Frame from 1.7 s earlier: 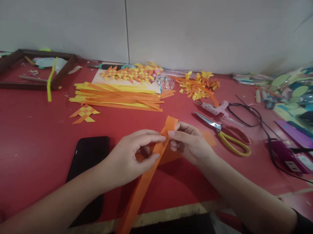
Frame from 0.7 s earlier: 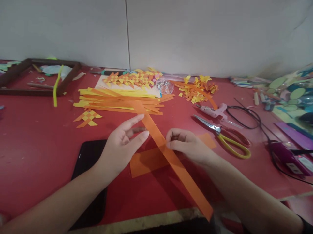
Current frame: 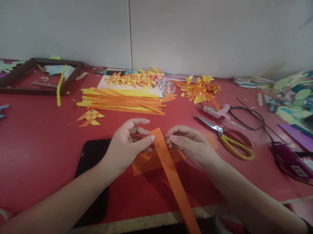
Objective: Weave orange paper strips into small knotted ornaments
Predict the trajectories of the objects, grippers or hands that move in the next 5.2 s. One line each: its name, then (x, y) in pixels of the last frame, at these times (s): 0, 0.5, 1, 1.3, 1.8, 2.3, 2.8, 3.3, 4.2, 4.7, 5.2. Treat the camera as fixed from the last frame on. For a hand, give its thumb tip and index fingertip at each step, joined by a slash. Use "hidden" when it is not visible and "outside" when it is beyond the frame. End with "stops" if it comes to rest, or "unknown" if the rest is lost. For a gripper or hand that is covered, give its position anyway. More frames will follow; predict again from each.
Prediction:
long orange paper strip: (172, 175) (183, 179) (181, 180) (171, 180) (166, 164) (163, 159) (153, 140) (136, 124) (160, 153) (177, 169) (180, 184)
left hand: (156, 135)/(148, 124) (163, 153)/(159, 142) (162, 144)/(157, 149) (153, 135)/(146, 141) (133, 115)/(127, 121) (163, 147)/(161, 146) (154, 132)/(152, 134) (151, 127)/(148, 132) (168, 152)/(162, 158) (154, 129)/(149, 130) (163, 147)/(156, 146)
right hand: (169, 138)/(168, 139) (162, 142)/(165, 146) (163, 145)/(166, 147) (161, 149)/(165, 150) (165, 153)/(165, 153) (163, 148)/(166, 149) (164, 147)/(165, 148) (165, 147)/(166, 148) (171, 132)/(167, 134) (171, 150)/(177, 151) (164, 143)/(165, 141)

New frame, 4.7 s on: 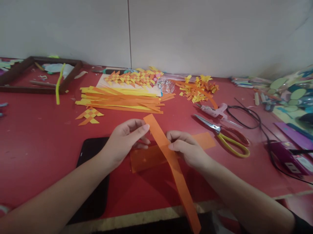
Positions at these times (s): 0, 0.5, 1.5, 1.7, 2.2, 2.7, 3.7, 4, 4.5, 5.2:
long orange paper strip: (174, 165) (177, 179) (178, 181) (176, 182) (170, 162) (167, 158) (148, 137) (147, 138) (126, 119) (163, 166)
left hand: (152, 126)/(148, 128) (161, 144)/(154, 144) (160, 144)/(157, 148) (158, 140)/(155, 144) (136, 117)/(134, 122) (164, 148)/(157, 142) (159, 138)/(152, 143) (160, 142)/(153, 146) (123, 104)/(119, 114) (171, 167)/(165, 166)
right hand: (168, 147)/(174, 148) (162, 140)/(163, 139) (161, 144)/(164, 145) (162, 143)/(164, 145) (163, 145)/(164, 145) (161, 142)/(164, 144) (160, 143)/(162, 144) (159, 143)/(161, 144) (165, 143)/(167, 144) (158, 140)/(161, 146)

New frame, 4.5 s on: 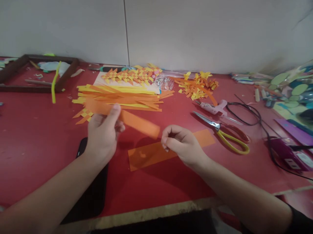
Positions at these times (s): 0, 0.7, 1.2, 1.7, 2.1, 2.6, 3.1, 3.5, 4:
long orange paper strip: (123, 117) (161, 164) (176, 165) (175, 171) (173, 178) (164, 180) stops
left hand: (120, 102)/(115, 112) (169, 165)/(164, 164) (147, 123)/(140, 120) (158, 140)/(150, 120) (161, 145)/(155, 145) (159, 142)/(154, 148) (157, 140)/(153, 148) (156, 138)/(153, 145) (155, 135)/(153, 144)
right hand: (164, 141)/(165, 141) (157, 138)/(160, 144) (168, 135)/(171, 145) (158, 138)/(155, 131) (157, 139)/(161, 138) (156, 142)/(160, 144) (157, 140)/(160, 144) (158, 139)/(162, 142) (160, 139)/(162, 143)

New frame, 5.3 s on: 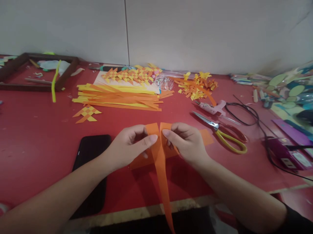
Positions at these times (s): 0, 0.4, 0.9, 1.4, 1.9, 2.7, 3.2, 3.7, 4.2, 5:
long orange paper strip: (161, 172) (159, 172) (165, 172) (166, 169) (162, 161) (164, 163) (165, 164) (164, 160) stops
left hand: (158, 135)/(155, 140) (155, 133)/(151, 140) (157, 134)/(155, 139) (156, 135)/(157, 135) (160, 139)/(161, 141) (160, 140)/(159, 144) (156, 135)/(156, 138) (159, 141)/(159, 148) (161, 146)/(159, 157) (161, 142)/(159, 153)
right hand: (162, 130)/(169, 139) (159, 135)/(160, 138) (162, 130)/(164, 135) (160, 134)/(165, 140) (162, 130)/(163, 134) (161, 130)/(164, 136) (161, 131)/(162, 135) (161, 139)/(158, 138) stops

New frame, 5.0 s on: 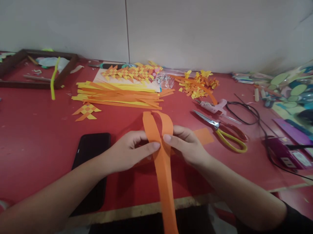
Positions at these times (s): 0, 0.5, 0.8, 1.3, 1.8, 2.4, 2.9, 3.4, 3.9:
long orange paper strip: (162, 159) (160, 154) (162, 151) (161, 145) (159, 140) (152, 131) (148, 124) (152, 125) (154, 120)
narrow orange paper strip: hidden hidden hidden hidden hidden (163, 115) (171, 108) (169, 114) (168, 123)
left hand: (161, 140)/(159, 151) (158, 136)/(155, 145) (161, 145)/(160, 154) (157, 134)/(154, 152) (159, 143)/(158, 149) (160, 142)/(162, 150) (160, 141)/(154, 154) (161, 144)/(154, 156) (161, 145)/(159, 158)
right hand: (163, 136)/(159, 138) (163, 135)/(162, 140) (166, 133)/(166, 145) (164, 133)/(164, 142) (163, 139)/(162, 146) (163, 139)/(160, 146) (164, 131)/(166, 143) (165, 142)/(161, 148) (164, 144)/(163, 152)

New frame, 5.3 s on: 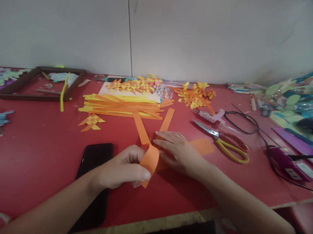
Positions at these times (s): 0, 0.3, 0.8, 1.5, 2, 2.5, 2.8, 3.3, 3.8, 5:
long orange paper strip: (151, 149) (151, 151) (169, 154) (174, 153) (177, 155) (176, 156) (177, 157) (176, 132) (184, 137) (187, 137)
narrow orange paper strip: (164, 129) (168, 139) (173, 137) (173, 137) (173, 137) (173, 137) (173, 137) (173, 137) hidden hidden
left hand: (151, 177)/(137, 186) (154, 186)/(140, 192) (156, 176)/(142, 184) (154, 146)/(149, 154) (160, 154)/(159, 145) (161, 154)/(159, 145) (161, 155)/(159, 151) (156, 142)/(149, 139) (160, 149)/(154, 149) (159, 148)/(154, 145)
right hand: (161, 150)/(153, 143) (160, 153)/(154, 138) (182, 146)/(178, 146) (162, 152)/(160, 152) (162, 149)/(159, 149) (162, 151)/(159, 152) (164, 151)/(160, 153) (167, 161)/(164, 165) (159, 149)/(159, 150) (161, 144)/(162, 149)

